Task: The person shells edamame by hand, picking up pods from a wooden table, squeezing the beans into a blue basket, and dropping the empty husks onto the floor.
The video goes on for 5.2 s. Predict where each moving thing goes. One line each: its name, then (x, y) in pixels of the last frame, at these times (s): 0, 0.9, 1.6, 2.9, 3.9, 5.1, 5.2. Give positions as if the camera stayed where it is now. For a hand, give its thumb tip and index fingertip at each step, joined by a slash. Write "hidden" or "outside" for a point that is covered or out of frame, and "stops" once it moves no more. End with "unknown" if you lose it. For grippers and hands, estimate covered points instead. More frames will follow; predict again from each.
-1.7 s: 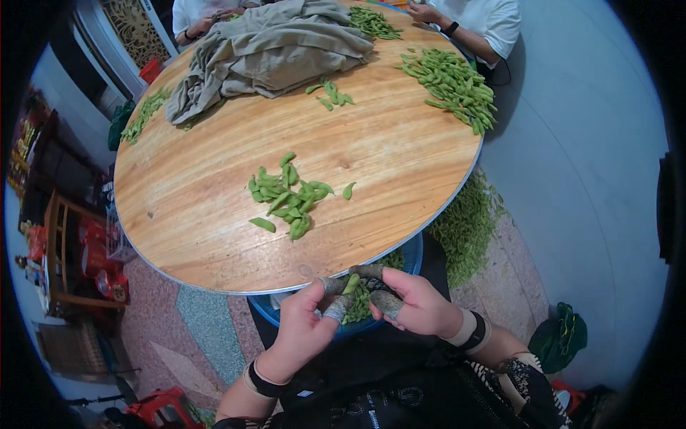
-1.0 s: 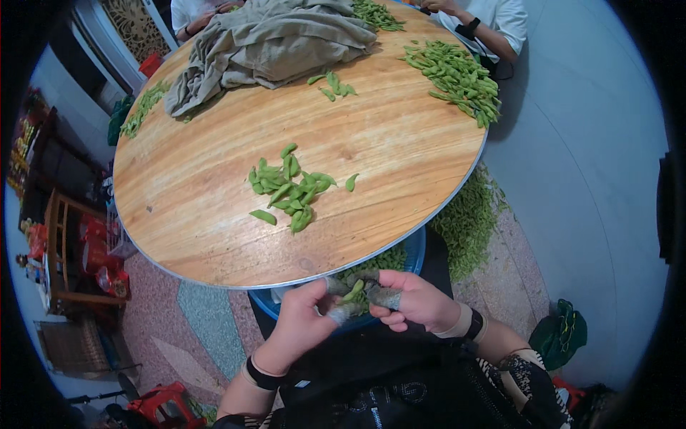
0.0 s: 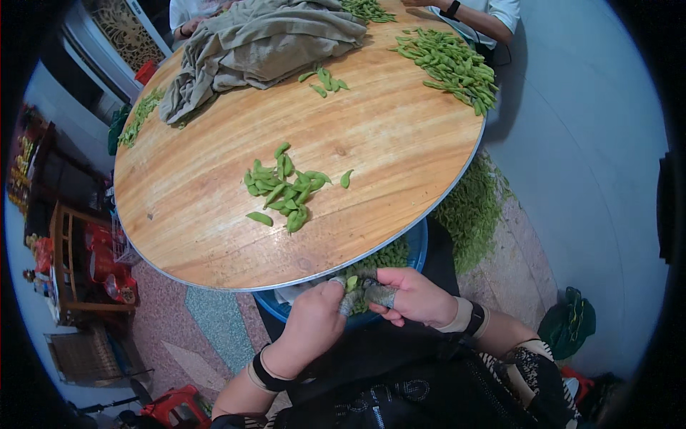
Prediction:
green edamame pod: (352, 283) hidden (343, 298) hidden hidden hidden hidden
green edamame pod: (259, 219) (259, 219) (259, 219) (264, 221) (349, 282) (341, 292) (341, 289)
left hand: (338, 302)/(336, 298) (334, 327)/(358, 319) (338, 324)/(333, 305) (260, 237)/(260, 215) (336, 302)/(351, 290) (335, 298)/(344, 305) (337, 298)/(348, 308)
right hand: (371, 295)/(355, 291) (357, 319)/(366, 295) (366, 312)/(363, 298) (467, 235)/(471, 230) (375, 303)/(353, 280) (364, 300)/(347, 290) (354, 297)/(342, 279)

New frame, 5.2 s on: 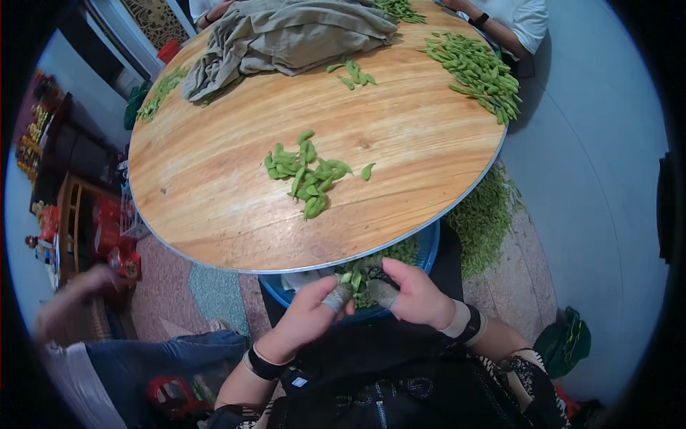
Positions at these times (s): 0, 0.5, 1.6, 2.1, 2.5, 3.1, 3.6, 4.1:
green edamame pod: (298, 181) (298, 181) (299, 177) (354, 252) (363, 267) (365, 283) (359, 286) (345, 283)
left hand: (347, 289)/(356, 300) (332, 302)/(341, 298) (288, 199)/(281, 188) (335, 272)/(350, 255) (357, 293)/(367, 270) (358, 299)/(366, 287) (349, 295)/(358, 296) (329, 304)/(338, 301)
right hand: (364, 289)/(353, 271) (383, 289)/(383, 270) (478, 236)/(485, 226) (396, 280)/(385, 252) (388, 294)/(365, 266) (383, 293)/(365, 288) (380, 294)/(362, 286) (378, 281)/(388, 269)

